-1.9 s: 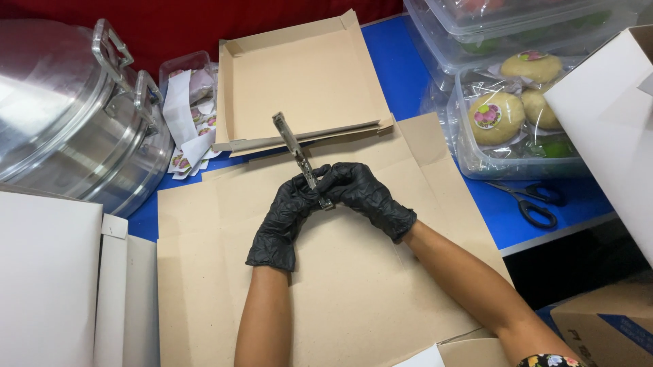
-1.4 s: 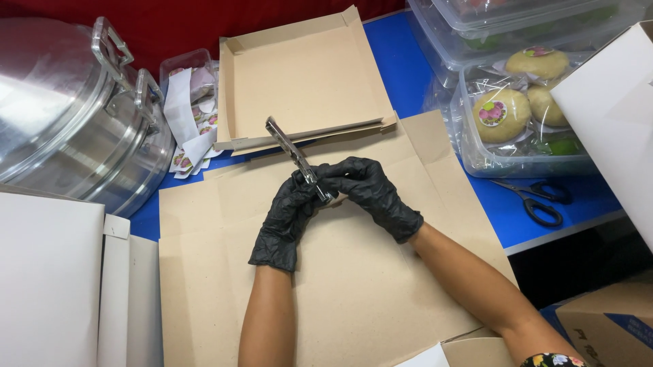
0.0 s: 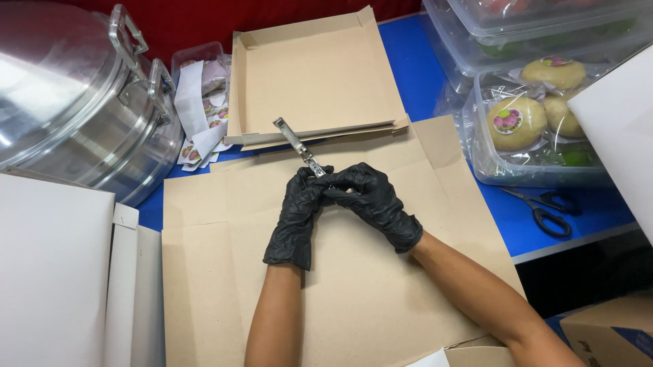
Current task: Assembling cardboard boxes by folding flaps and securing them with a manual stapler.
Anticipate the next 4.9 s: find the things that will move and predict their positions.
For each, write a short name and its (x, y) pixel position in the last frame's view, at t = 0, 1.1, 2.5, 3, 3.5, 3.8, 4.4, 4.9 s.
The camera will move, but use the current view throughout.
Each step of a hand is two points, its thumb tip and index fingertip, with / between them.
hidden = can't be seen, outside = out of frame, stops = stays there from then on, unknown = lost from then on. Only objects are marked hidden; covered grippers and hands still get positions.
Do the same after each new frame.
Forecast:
metal stapler: (309, 160) (323, 156) (343, 168) (329, 158) (336, 158) (326, 151) (317, 152) (314, 155)
left hand: (332, 179)/(327, 167) (339, 194)/(330, 165) (351, 211)/(350, 179) (345, 200)/(344, 168) (356, 196)/(354, 171) (343, 193)/(341, 162) (323, 200)/(328, 160) (325, 187)/(326, 160)
right hand: (326, 192)/(328, 179) (339, 183)/(338, 179) (349, 195)/(349, 182) (341, 186)/(337, 179) (337, 179)/(340, 170) (337, 168)/(336, 156) (366, 223)/(364, 186) (371, 202)/(368, 178)

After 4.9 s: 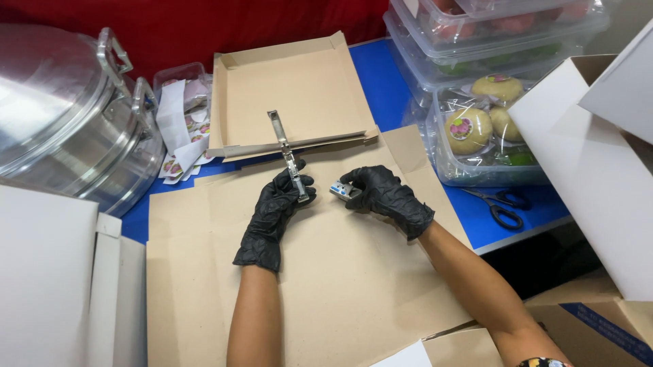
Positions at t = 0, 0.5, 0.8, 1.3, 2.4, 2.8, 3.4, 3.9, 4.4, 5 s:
metal stapler: (291, 162) (296, 159) (295, 156) (307, 162) (295, 178) (313, 177) (312, 188) (318, 124) (302, 123) (300, 125)
small staple box: (344, 191) (389, 98) (391, 94) (392, 101) stops
left hand: (302, 191)/(303, 167) (306, 193)/(306, 168) (305, 191)/(307, 166) (312, 201)/(314, 179) (305, 184)/(296, 174) (319, 185)/(304, 171) (317, 186)/(305, 168) (278, 204)/(264, 184) stops
right hand: (345, 204)/(341, 182) (386, 112)/(395, 95) (383, 107)/(395, 90) (303, 135)/(303, 114) (316, 194)/(310, 184) (311, 198)/(320, 184) (312, 211)/(306, 170) (322, 121)/(316, 123) (309, 126)/(302, 127) (312, 120)/(301, 120)

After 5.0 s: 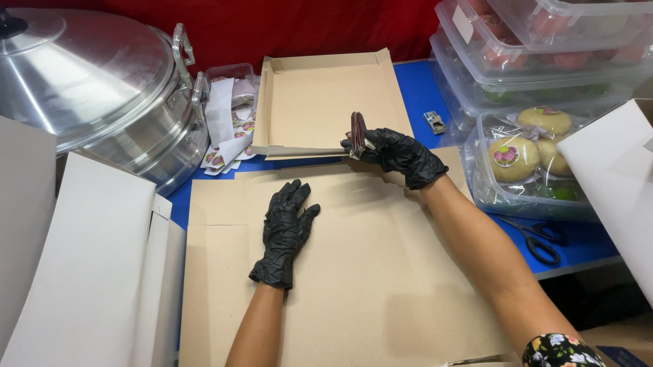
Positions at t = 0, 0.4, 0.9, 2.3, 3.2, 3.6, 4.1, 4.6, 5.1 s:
metal stapler: (357, 136) (359, 118) (353, 116) (359, 118) (356, 116) (358, 111) (370, 93) (525, 40) (447, 194)
shallow brown cardboard box tray: (331, 104) (331, 104) (331, 104) (331, 104) (331, 104) (337, 100) (338, 89) (369, 167) (373, 313)
left hand: (318, 207)/(308, 187) (318, 206)/(309, 188) (317, 207)/(308, 189) (284, 221)/(288, 167) (266, 141)/(261, 156) (277, 109)/(260, 107) (276, 93)/(263, 86) (255, 192)/(254, 181) (264, 335)/(252, 349)
right hand: (365, 132)/(354, 131) (361, 110)/(352, 120) (352, 126)/(352, 103) (343, 214)/(345, 158) (353, 134)/(354, 110) (357, 127)/(362, 111) (366, 100)/(376, 96) (534, 27)/(516, 13) (443, 184)/(431, 174)

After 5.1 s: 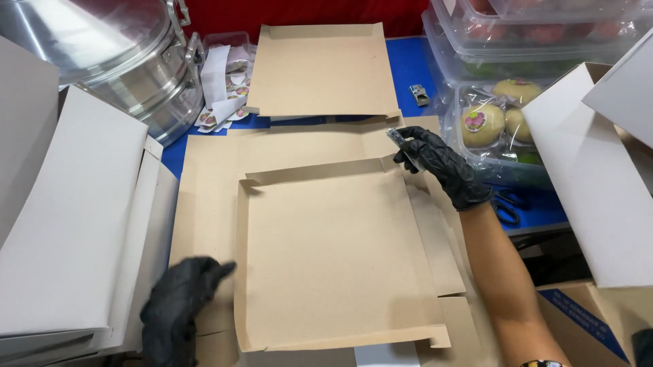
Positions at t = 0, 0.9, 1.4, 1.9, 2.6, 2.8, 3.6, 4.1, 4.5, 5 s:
metal stapler: (405, 149) (347, 141) (297, 163) (309, 155) (308, 158) (314, 153) (357, 170) (355, 161) (322, 184) (311, 146)
shallow brown cardboard box tray: (335, 255) (340, 258) (369, 246) (375, 238) stops
left hand: (235, 263)/(225, 278) (264, 174)/(262, 155) (298, 164)/(290, 151) (302, 161)/(300, 152) (301, 163)/(298, 159) (300, 164)/(298, 159) (301, 161)/(298, 158) (300, 162)/(298, 159) (299, 162)/(297, 153) (299, 165)/(292, 153)
right hand: (405, 143)/(398, 135) (330, 158)/(340, 134) (295, 173)/(301, 167) (308, 164)/(310, 155) (302, 168)/(307, 157) (302, 162)/(307, 146) (361, 151)/(341, 168) (347, 148)/(333, 160) (316, 203)/(317, 188) (304, 158)/(302, 145)

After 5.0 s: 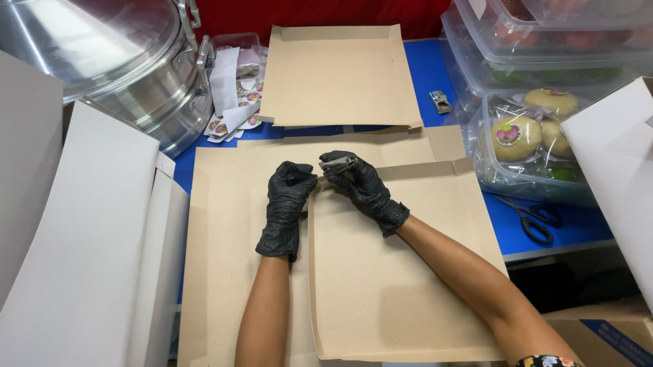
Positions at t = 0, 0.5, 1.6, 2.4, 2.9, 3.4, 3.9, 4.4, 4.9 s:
metal stapler: (339, 166) (336, 168) (328, 168) (325, 170) (331, 168) (417, 118) (364, 138) (315, 188) (323, 191)
shallow brown cardboard box tray: (402, 261) (401, 261) (407, 267) (403, 258) (405, 266) (355, 281) (354, 266) (387, 264) (394, 270)
left hand: (317, 179)/(309, 166) (318, 180)/(310, 167) (323, 181)/(305, 149) (331, 186)/(311, 159) (322, 194)/(314, 144) (278, 211)/(276, 192) (334, 153)/(330, 144) (309, 179)/(307, 177) (315, 189)/(309, 184)
right hand: (328, 175)/(326, 162) (323, 177)/(324, 165) (316, 180)/(322, 157) (320, 180)/(324, 170) (315, 180)/(318, 162) (399, 140)/(410, 136) (363, 167)/(360, 135) (319, 187)/(319, 181) (319, 181)/(324, 180)

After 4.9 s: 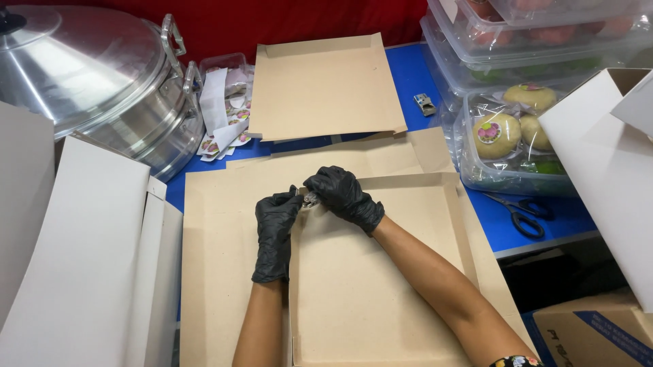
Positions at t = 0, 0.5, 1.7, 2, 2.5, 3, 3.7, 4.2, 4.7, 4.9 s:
metal stapler: (311, 198) (342, 143) (355, 172) (365, 176) (370, 175) (367, 172) (358, 193) (396, 150) (394, 144) (381, 155)
shallow brown cardboard box tray: (386, 270) (391, 273) (348, 289) (356, 286) (359, 284) (352, 278) (352, 283) (350, 276) stops
left hand: (304, 196)/(298, 192) (330, 173)/(335, 166) (327, 184)/(330, 177) (335, 183)/(337, 176) (355, 183)/(351, 179) (358, 176)/(357, 173) (352, 182)/(352, 174) (350, 178)/(346, 162) (350, 180)/(346, 169) (351, 179)/(349, 175)
right hand: (307, 188)/(311, 187) (339, 167)/(338, 151) (353, 180)/(358, 171) (358, 181)/(363, 174) (360, 177)/(365, 169) (365, 179)/(370, 170) (360, 185)/(365, 186) (415, 134)/(399, 137) (392, 145)/(392, 135) (364, 166)/(369, 140)

